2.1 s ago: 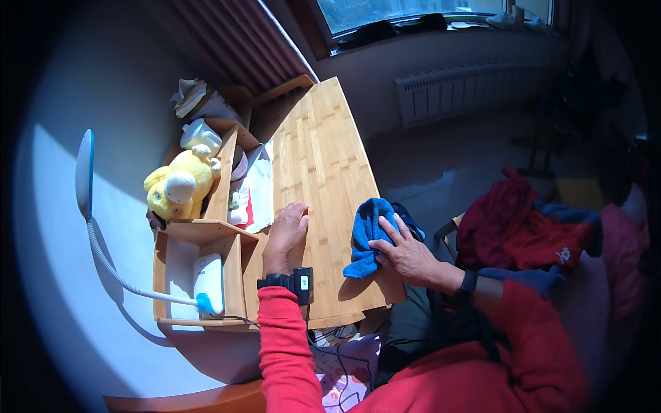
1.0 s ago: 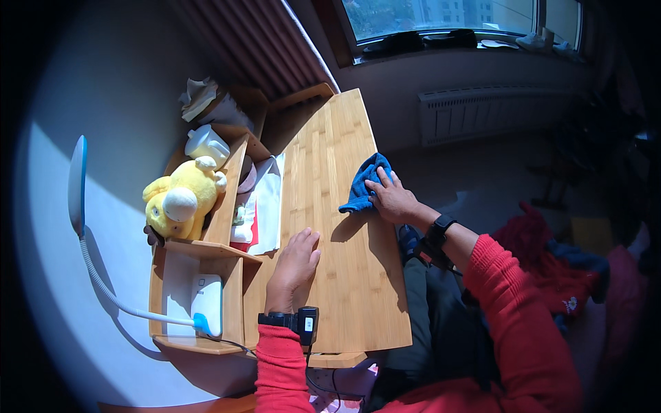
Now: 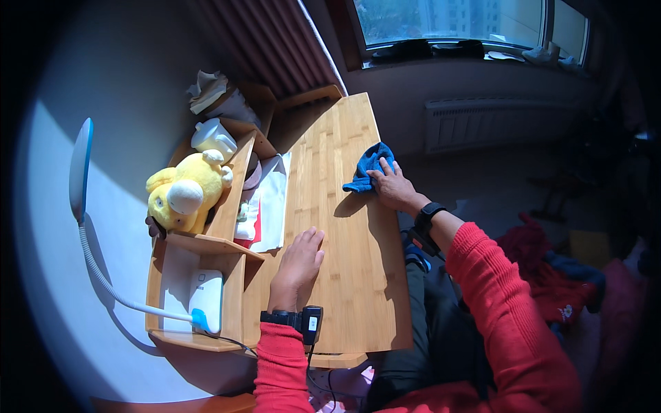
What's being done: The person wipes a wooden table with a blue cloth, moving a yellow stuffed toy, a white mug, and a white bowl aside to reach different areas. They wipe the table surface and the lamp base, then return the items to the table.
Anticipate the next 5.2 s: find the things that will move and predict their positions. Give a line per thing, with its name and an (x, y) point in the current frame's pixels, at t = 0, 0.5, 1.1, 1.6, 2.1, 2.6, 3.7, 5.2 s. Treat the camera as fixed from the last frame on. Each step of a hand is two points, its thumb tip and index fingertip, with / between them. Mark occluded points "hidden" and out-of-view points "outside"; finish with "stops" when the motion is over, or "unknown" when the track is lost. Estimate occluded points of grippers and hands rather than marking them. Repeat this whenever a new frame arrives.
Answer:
blue cloth: (370, 167) (378, 216) (394, 311) (383, 248) (377, 207) (385, 251) (385, 254) (389, 286)
right hand: (376, 184)/(368, 171) (384, 237)/(376, 222) (397, 338)/(391, 319) (389, 268)/(384, 246) (380, 225)/(377, 206) (391, 275)/(385, 258) (392, 276)/(385, 253) (397, 312)/(387, 293)

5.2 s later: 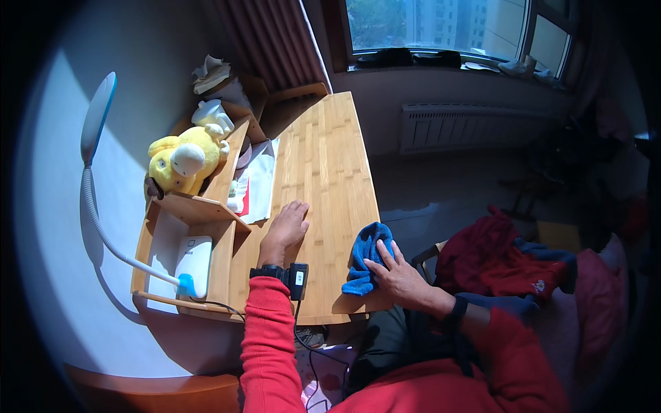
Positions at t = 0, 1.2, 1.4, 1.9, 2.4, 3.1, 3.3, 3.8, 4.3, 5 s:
blue cloth: (368, 256) (362, 224) (359, 210) (361, 215) (375, 276) (343, 234) (341, 230) hidden hidden (333, 234)
right hand: (375, 282)/(366, 263) (368, 243)/(362, 224) (365, 228)/(359, 210) (367, 235)/(362, 221) (377, 304)/(360, 285) (330, 262)/(319, 235) (327, 257)/(316, 230) unknown

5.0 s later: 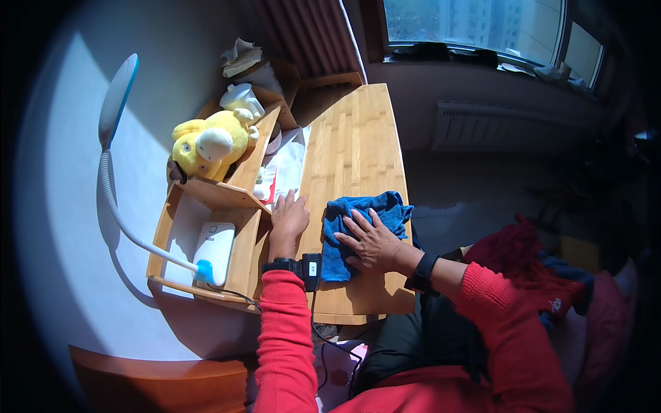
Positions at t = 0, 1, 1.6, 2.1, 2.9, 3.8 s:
blue cloth: (360, 230) (338, 215) (341, 222) (386, 267) (376, 193) (375, 173)
left hand: (304, 211)/(303, 196) (305, 203)/(306, 196) (312, 200)/(307, 203) (315, 207)/(309, 204) (322, 218)/(320, 199) (323, 217)/(320, 199)
right hand: (348, 261)/(337, 234) (322, 246)/(312, 220) (325, 257)/(311, 236) (381, 306)/(362, 286) (370, 212)/(365, 188) (370, 188)/(366, 170)

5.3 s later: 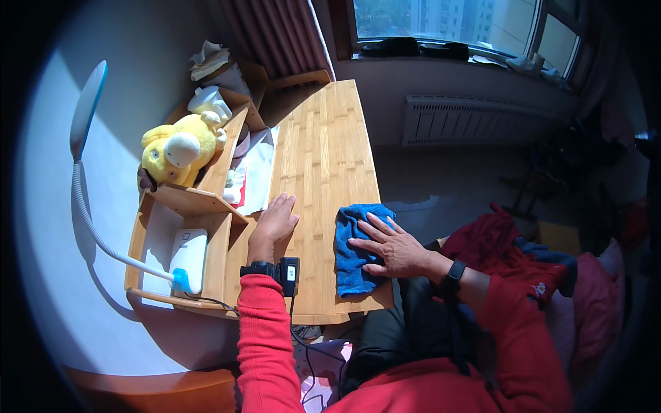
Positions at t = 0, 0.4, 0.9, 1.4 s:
blue cloth: (360, 247) (353, 203) (355, 209) (361, 259)
right hand: (363, 269)/(351, 241) (353, 222)/(345, 197) (353, 228)/(343, 208) (352, 289)/(337, 268)

